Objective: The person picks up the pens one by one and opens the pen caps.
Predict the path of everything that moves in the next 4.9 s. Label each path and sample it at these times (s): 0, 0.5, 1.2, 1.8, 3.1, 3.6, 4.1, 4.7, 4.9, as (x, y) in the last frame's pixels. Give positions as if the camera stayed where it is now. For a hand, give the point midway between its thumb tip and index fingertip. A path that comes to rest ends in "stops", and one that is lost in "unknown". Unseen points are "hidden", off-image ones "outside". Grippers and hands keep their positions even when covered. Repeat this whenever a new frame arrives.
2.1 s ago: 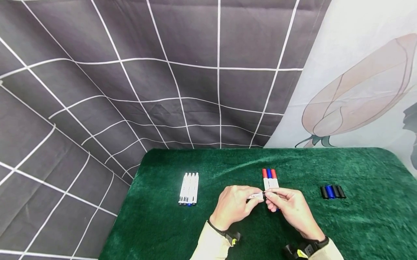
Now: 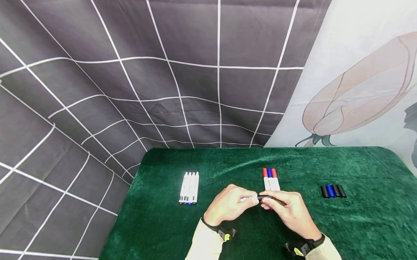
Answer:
white marker with black end: (246, 199) (244, 199) (243, 199) (242, 199) (236, 191) (226, 182) (212, 170) (188, 168) (183, 172)
black marker cap: (263, 197) (263, 198) (262, 198) (262, 198) (276, 186) (281, 182) (286, 181) (300, 177) (306, 176)
left hand: (261, 203) (261, 203) (261, 202) (261, 202) (249, 193) (235, 182) (216, 169) (190, 169) (185, 172)
right hand: (267, 199) (266, 200) (265, 200) (265, 201) (276, 187) (283, 183) (288, 182) (300, 175) (308, 173)

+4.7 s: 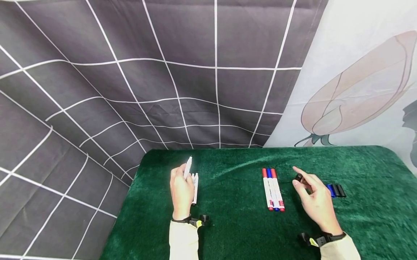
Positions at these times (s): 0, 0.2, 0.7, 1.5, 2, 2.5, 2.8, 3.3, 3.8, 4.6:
white marker with black end: (186, 170) (181, 174) (179, 176) (178, 181) (180, 181) (180, 181) (182, 181) (182, 187) stops
black marker cap: (299, 178) (305, 176) (318, 175) (347, 182) (348, 186) stops
left hand: (189, 170) (184, 173) (180, 177) (179, 181) (180, 183) (179, 184) (180, 184) (186, 176) (239, 176) (272, 201)
right hand: (299, 175) (308, 173) (323, 178) (359, 185) (357, 189) (354, 190) (356, 190) (359, 190) (342, 183) (303, 180)

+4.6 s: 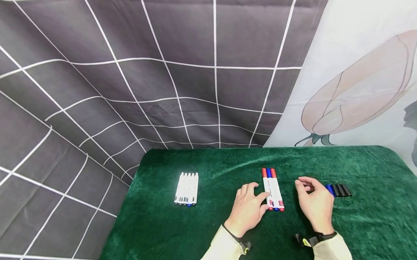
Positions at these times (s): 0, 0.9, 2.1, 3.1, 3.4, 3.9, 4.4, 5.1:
white marker with red end: (267, 189) (258, 187) (256, 190) (256, 194) (255, 195) (254, 196) (253, 197) (251, 199)
red marker cap: (265, 173) (263, 172) (277, 181) (267, 194) (267, 195) (264, 196) stops
left hand: (272, 201) (264, 201) (250, 195) (263, 194) (264, 196) (265, 197) (265, 199) (261, 201)
right hand: (303, 180) (292, 183) (284, 182) (271, 194) (270, 196) (268, 195) stops

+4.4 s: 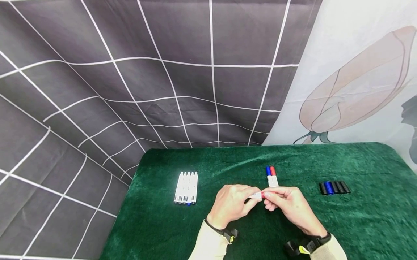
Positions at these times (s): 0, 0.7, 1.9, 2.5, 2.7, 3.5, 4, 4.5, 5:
white marker with red end: (252, 196) (250, 197) (247, 198) (245, 199) (238, 195) (235, 193) (232, 190) (227, 185) (215, 177)
red marker cap: (263, 195) (262, 195) (262, 197) (261, 197) (266, 195) (271, 192) (271, 189) (279, 182) (283, 179)
left hand: (264, 197) (260, 199) (259, 205) (259, 204) (252, 200) (250, 195) (245, 192) (239, 186) (219, 177)
right hand: (267, 196) (266, 196) (264, 198) (263, 200) (266, 198) (270, 194) (270, 192) (280, 177) (287, 181)

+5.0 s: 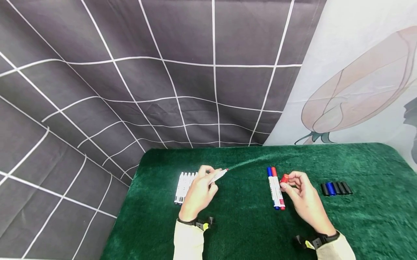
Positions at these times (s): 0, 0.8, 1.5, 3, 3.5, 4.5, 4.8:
white marker with red end: (216, 178) (190, 174) (178, 178) stops
red marker cap: (285, 180) (317, 173) (347, 177) (351, 185) stops
left hand: (220, 177) (194, 173) (178, 178) (174, 186) (174, 187) (175, 185) (176, 183)
right hand: (289, 182) (323, 176) (353, 181) (365, 188) stops

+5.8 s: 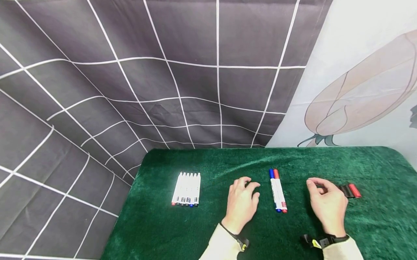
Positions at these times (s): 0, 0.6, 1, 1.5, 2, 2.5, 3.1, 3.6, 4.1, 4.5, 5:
white marker with blue cap: (275, 191) (275, 191) (271, 189) (260, 188) (257, 187) (262, 187) (260, 189) (261, 195) (262, 196) (261, 197) (262, 199)
left hand: (261, 190) (282, 212) (278, 212) (265, 202) (254, 197) (251, 194) (251, 189) (266, 196) (268, 197) (268, 200) (268, 202)
right hand: (315, 180) (285, 187) (287, 186) (286, 187) (287, 186) (286, 184) (281, 190) (274, 193) (273, 196) stops

